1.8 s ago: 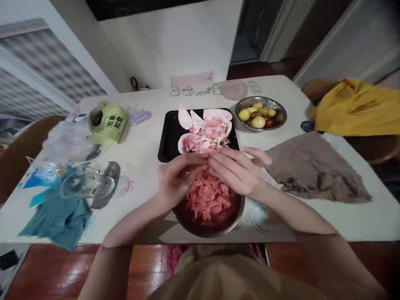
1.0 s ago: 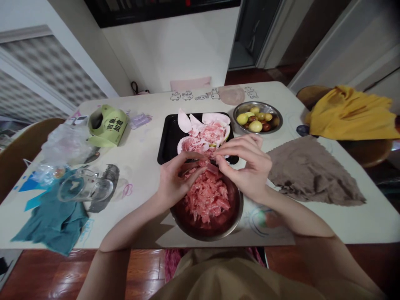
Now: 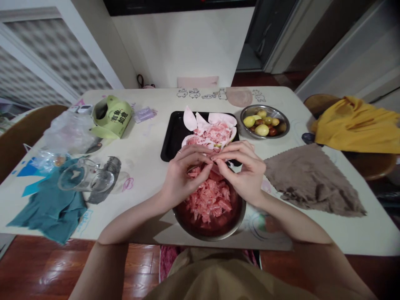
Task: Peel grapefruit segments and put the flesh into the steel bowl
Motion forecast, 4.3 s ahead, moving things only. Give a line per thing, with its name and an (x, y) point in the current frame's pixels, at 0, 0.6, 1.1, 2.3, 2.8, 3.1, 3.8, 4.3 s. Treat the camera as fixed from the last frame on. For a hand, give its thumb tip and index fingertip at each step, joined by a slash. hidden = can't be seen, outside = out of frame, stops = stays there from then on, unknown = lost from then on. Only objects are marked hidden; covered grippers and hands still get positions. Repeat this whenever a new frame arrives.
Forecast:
small pink grapefruit segment: (213, 162) (220, 165) (215, 162) (218, 144) hidden hidden hidden hidden
left hand: (212, 167)/(214, 166) (208, 164)/(210, 163) (213, 168)/(216, 158) (203, 164)/(205, 165) (204, 169)/(202, 171) (204, 166)/(207, 167) (206, 163)/(206, 158) (214, 146)/(208, 131)
right hand: (217, 159)/(215, 160) (225, 165)/(223, 166) (219, 161)/(217, 162) (222, 143)/(221, 144) (227, 140)/(216, 142) (219, 149)/(214, 150) (215, 165)/(215, 171) (210, 133)/(209, 137)

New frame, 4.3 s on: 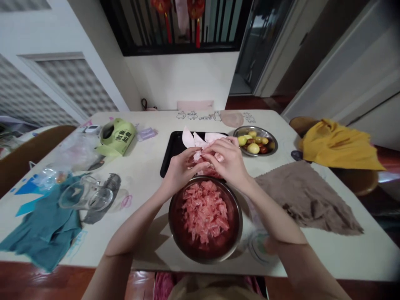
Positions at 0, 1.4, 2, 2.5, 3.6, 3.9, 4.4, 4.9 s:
grapefruit piece with white pith: (198, 157) (200, 153) (200, 151) (200, 153) (209, 150) (199, 155) (201, 156) (206, 155)
left hand: (208, 164)/(204, 151) (196, 153)/(200, 149) (195, 155)/(200, 150) (197, 155)/(200, 151) (207, 173)/(205, 173) (205, 164)/(201, 150) (194, 157)/(198, 150) (201, 160)/(202, 154)
right hand: (205, 153)/(204, 157) (202, 151)/(201, 154) (203, 153)/(200, 152) (203, 154)/(200, 153) (213, 144)/(210, 143) (206, 152)/(202, 151) (206, 155)/(198, 153) (213, 153)/(205, 153)

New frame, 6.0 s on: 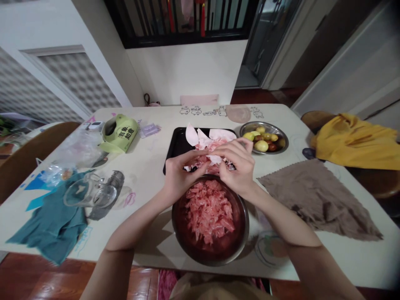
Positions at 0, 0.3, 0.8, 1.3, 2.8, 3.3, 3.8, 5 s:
grapefruit piece with white pith: (214, 159) (208, 156) (208, 151) (205, 154) (212, 155) (215, 156) (214, 157) (209, 161)
left hand: (209, 165)/(208, 152) (207, 162)/(205, 154) (207, 160)/(204, 154) (207, 156)/(202, 150) (208, 166)/(209, 147) (189, 180)/(189, 183) (198, 200)/(203, 209) (203, 163)/(206, 156)
right hand: (221, 156)/(211, 158) (212, 155)/(210, 155) (216, 145)/(212, 149) (204, 152)/(208, 152) (219, 153)/(213, 152) (220, 153)/(215, 154) (218, 153)/(213, 155) (215, 162)/(207, 159)

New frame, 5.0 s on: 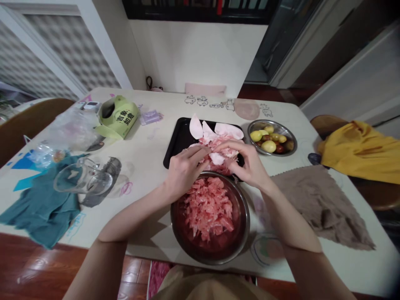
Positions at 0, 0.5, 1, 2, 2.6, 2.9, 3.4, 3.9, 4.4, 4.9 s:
grapefruit piece with white pith: (217, 158) (222, 158) (218, 169) (221, 178) (224, 185) (228, 187) (226, 186) (226, 186) (227, 194) (225, 199)
left hand: (209, 159)/(213, 152) (212, 158)/(218, 152) (211, 166)/(222, 164) (216, 186)/(217, 177) (221, 193)/(225, 188) (221, 196)/(225, 192) (221, 197)/(226, 183) (222, 196)/(228, 181) (218, 203)/(230, 198) (212, 205)/(233, 205)
right hand: (223, 160)/(215, 156) (225, 157)/(218, 156) (223, 166)/(213, 166) (224, 184)/(220, 178) (228, 189)/(224, 190) (232, 187)/(229, 187) (231, 189)/(229, 185) (230, 186)/(228, 186) (230, 193)/(228, 196) (229, 199)/(227, 199)

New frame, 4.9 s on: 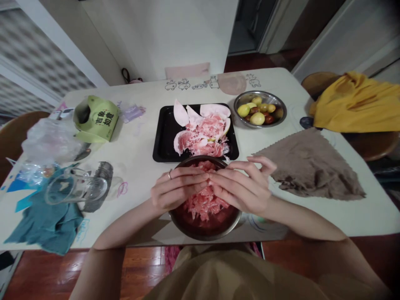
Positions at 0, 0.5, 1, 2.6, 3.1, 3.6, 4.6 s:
grapefruit piece with white pith: (209, 180) (216, 194) (224, 180) (213, 174) (209, 175) (220, 172) (219, 133)
left hand: (198, 188)/(214, 184) (194, 205)/(225, 195) (200, 194)/(212, 189) (207, 181)/(212, 175) (202, 181)/(209, 176) (204, 191)/(218, 188) (211, 196)/(218, 192)
right hand: (214, 180)/(211, 180) (216, 185)/(214, 187) (226, 177)/(222, 178) (221, 171)/(217, 173) (216, 179)/(210, 177) (231, 172)/(223, 168) (216, 133)/(218, 133)

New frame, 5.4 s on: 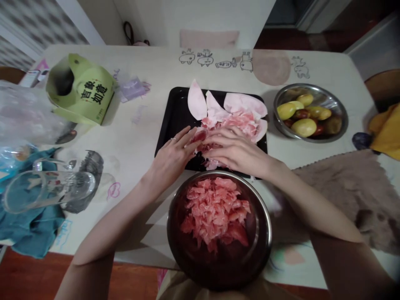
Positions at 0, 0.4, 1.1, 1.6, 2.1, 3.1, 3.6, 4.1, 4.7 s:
curved grapefruit rind wedge with flesh: (198, 136) (191, 132) (190, 132) (191, 133) (189, 132) (187, 126) (198, 147) (212, 150) (219, 161)
left hand: (195, 152)/(203, 142) (186, 144)/(191, 134) (186, 144)/(187, 125) (187, 142)/(186, 125) (186, 143)/(185, 125) (180, 132)/(182, 120) (192, 151)/(191, 134) (211, 161)/(193, 136) (252, 179)/(220, 140)
right hand: (215, 156)/(205, 158) (218, 149)/(220, 154) (204, 154)/(202, 155) (214, 146)/(214, 149) (202, 154)/(202, 156) (230, 159)/(233, 163) (236, 204)/(223, 212) (222, 163)/(216, 155) (281, 178)/(283, 170)

